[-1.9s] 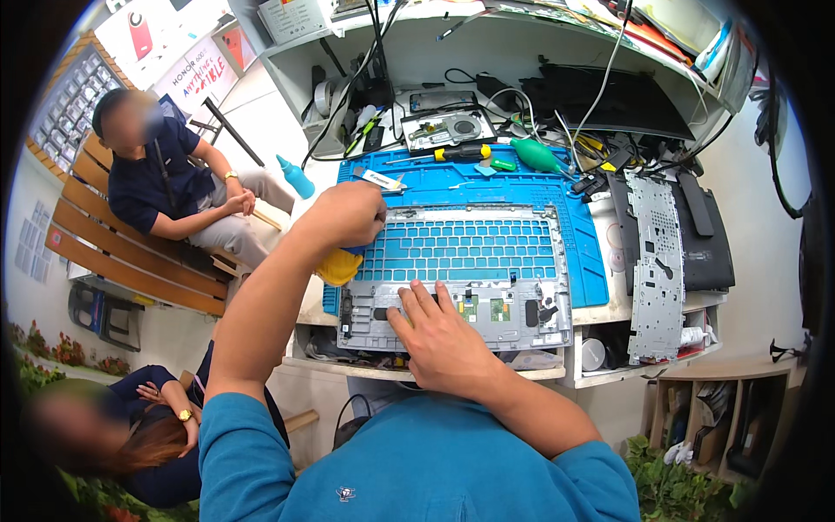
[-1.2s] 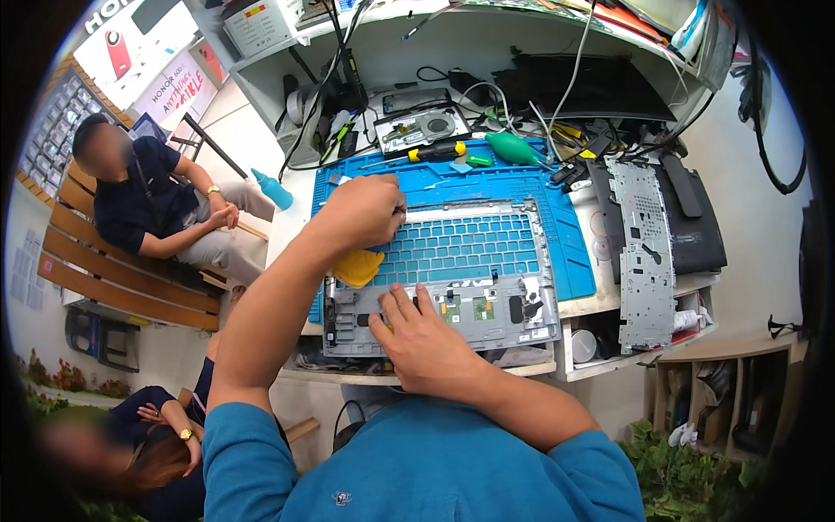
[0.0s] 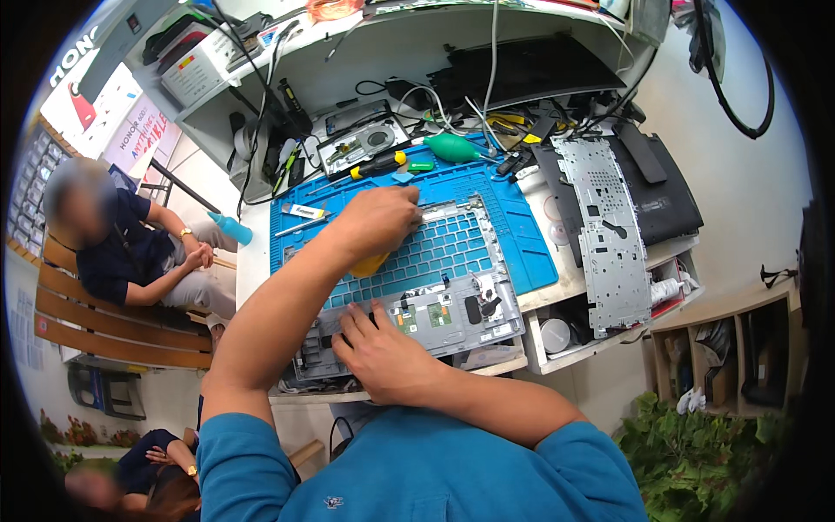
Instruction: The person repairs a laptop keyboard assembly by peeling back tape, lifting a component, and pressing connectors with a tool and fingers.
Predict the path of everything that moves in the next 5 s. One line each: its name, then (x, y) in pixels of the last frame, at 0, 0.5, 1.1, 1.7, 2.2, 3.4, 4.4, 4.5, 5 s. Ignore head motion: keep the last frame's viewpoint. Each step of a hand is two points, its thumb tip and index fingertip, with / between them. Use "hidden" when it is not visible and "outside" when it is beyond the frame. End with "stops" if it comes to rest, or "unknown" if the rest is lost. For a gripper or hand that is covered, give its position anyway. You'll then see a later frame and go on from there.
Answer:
yellow and blue cleaning cloth: (370, 261) (398, 248) (380, 240) (333, 265) (329, 276) (317, 294) (311, 304) stops
left hand: (410, 225)/(403, 224) (441, 212)/(439, 211) (422, 212)/(424, 211) (375, 236)/(379, 233) (371, 245)/(376, 243) (354, 264)/(360, 260) (344, 265)/(350, 261) (340, 260)/(346, 256) (337, 264)/(340, 260)

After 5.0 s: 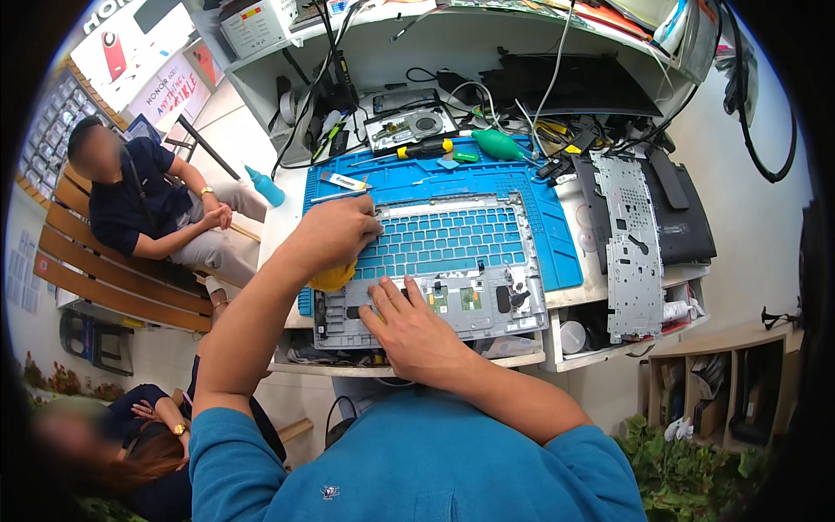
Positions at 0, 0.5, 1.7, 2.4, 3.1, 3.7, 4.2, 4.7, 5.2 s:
yellow and blue cleaning cloth: (333, 274) (332, 274) (304, 275) (305, 287) (308, 294) (319, 293) (312, 273) (325, 261) (353, 257)
left hand: (370, 238)/(373, 235) (370, 240)/(375, 237) (339, 234)/(343, 231) (336, 244)/(338, 241) (337, 256)/(340, 252) (348, 254)/(351, 248) (340, 233)/(342, 225) (361, 226)/(368, 218) (390, 219)/(391, 217)

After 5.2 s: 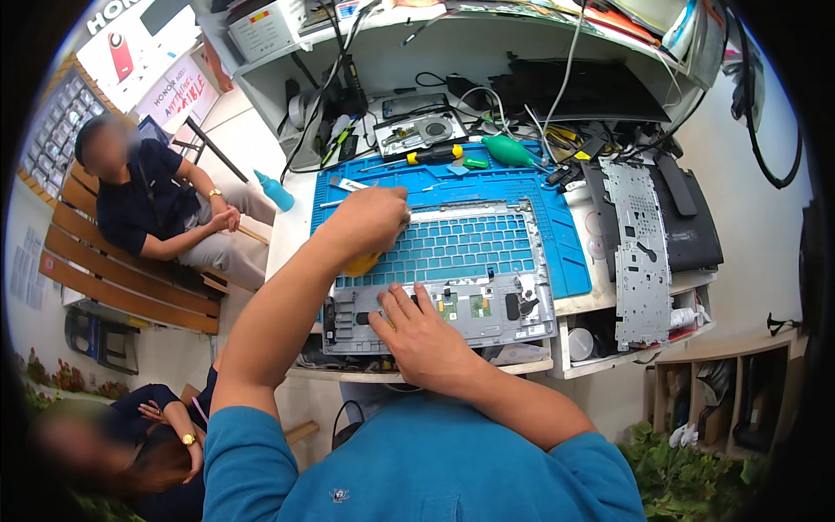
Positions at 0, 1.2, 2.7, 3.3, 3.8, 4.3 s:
yellow and blue cleaning cloth: (361, 262) (304, 264) (325, 263) (293, 281) (301, 290) (300, 300)
left hand: (399, 225)/(400, 223) (333, 225)/(331, 219) (351, 225)/(348, 219) (324, 244)/(322, 239) (329, 252)/(327, 248) (339, 270)/(337, 264)

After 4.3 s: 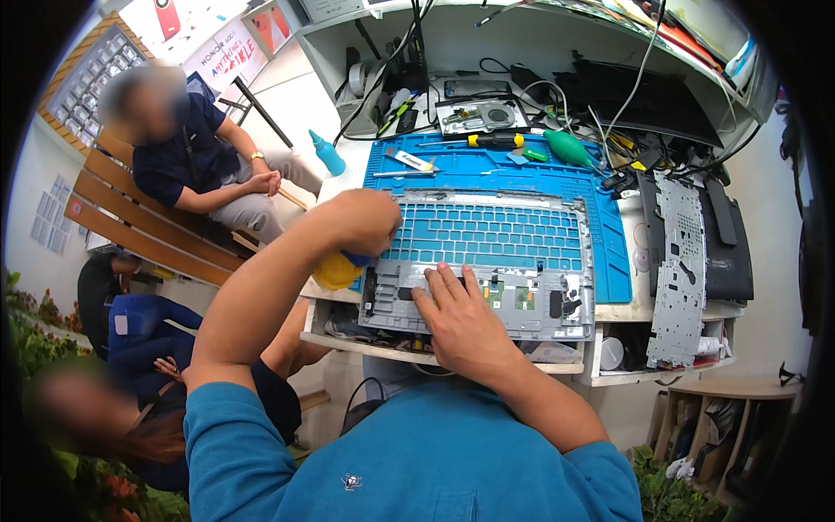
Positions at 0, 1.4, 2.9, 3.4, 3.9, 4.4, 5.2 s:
yellow and blue cleaning cloth: (339, 268) (386, 273) hidden (426, 230) (408, 264) (380, 240) (341, 207)
left hand: (384, 242)/(382, 237) (447, 264)/(456, 246) (491, 266)/(507, 257) (485, 276)/(507, 271) (477, 248)/(479, 245) (445, 271)/(460, 271) (399, 259)/(403, 257)
right hand: (437, 328)/(420, 288) (439, 331)/(423, 290) (512, 341)/(523, 284) (526, 328)/(525, 284) (519, 333)/(522, 281) (526, 326)/(521, 279) (517, 338)/(520, 281)

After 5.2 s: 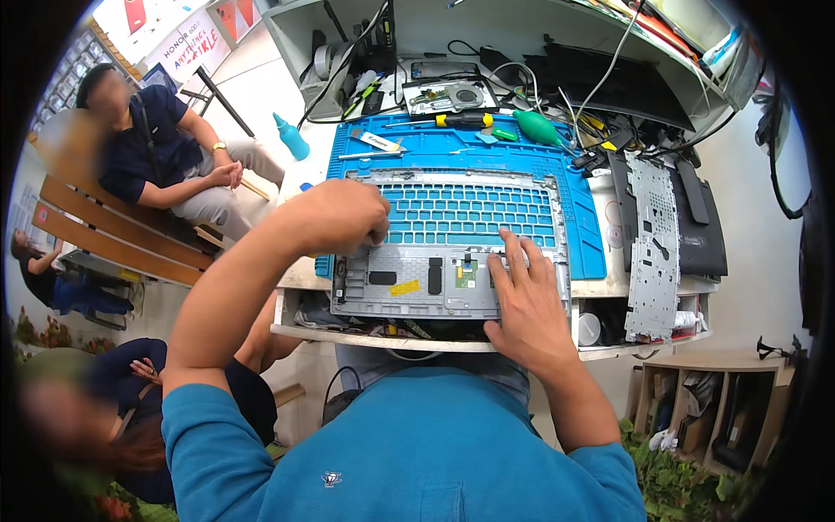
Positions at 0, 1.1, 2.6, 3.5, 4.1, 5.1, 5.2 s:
yellow and blue cleaning cloth: (308, 191) (316, 250) (308, 222) (339, 213) (378, 209) (464, 194) (467, 196)
left hand: (369, 241)/(373, 240) (352, 240)/(354, 235) (344, 193)/(345, 190) (372, 183)/(373, 179) (416, 179)/(416, 175) (511, 180)/(510, 175) (512, 181)/(512, 176)
right hand: (494, 317)/(494, 259) (443, 306)/(431, 271) (424, 316)/(421, 264) (426, 315)/(417, 263) (425, 306)/(418, 263) (409, 296)/(414, 272) (410, 297)/(414, 271)

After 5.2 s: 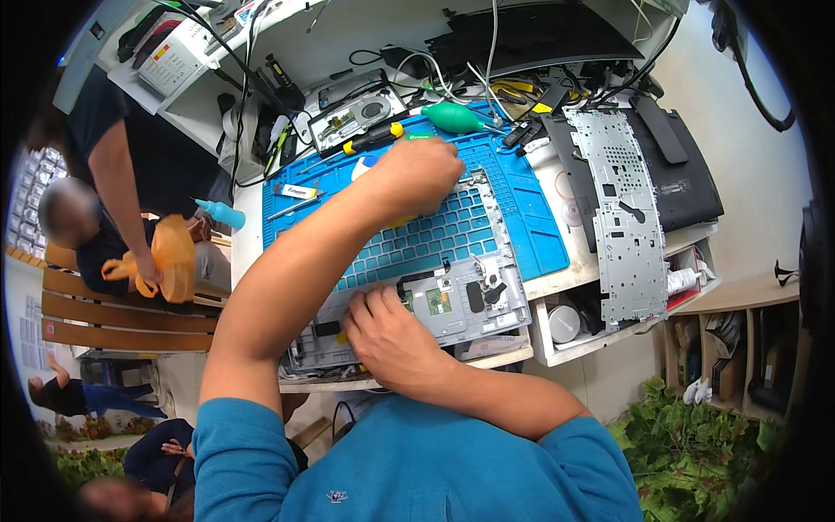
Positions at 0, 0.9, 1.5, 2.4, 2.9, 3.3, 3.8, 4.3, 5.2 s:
yellow and blue cleaning cloth: (398, 217) (436, 230) (439, 254) (327, 316) (281, 320) (265, 307) (278, 310) (275, 327) (344, 297)
left hand: (441, 185)/(441, 180) (491, 206)/(487, 195) (491, 247)/(492, 238) (369, 286)/(374, 279) (322, 287)/(324, 282) (290, 260)/(294, 253) (301, 261)/(304, 260) (299, 279)/(299, 278) (388, 249)/(393, 242)
right hand: (363, 337)/(362, 310) (361, 336)/(363, 313) (363, 338)/(359, 308) (411, 344)/(389, 310) (414, 345)/(385, 306) (406, 343)/(371, 300) (405, 342)/(371, 300) (400, 337)/(372, 300) (390, 341)/(370, 301)

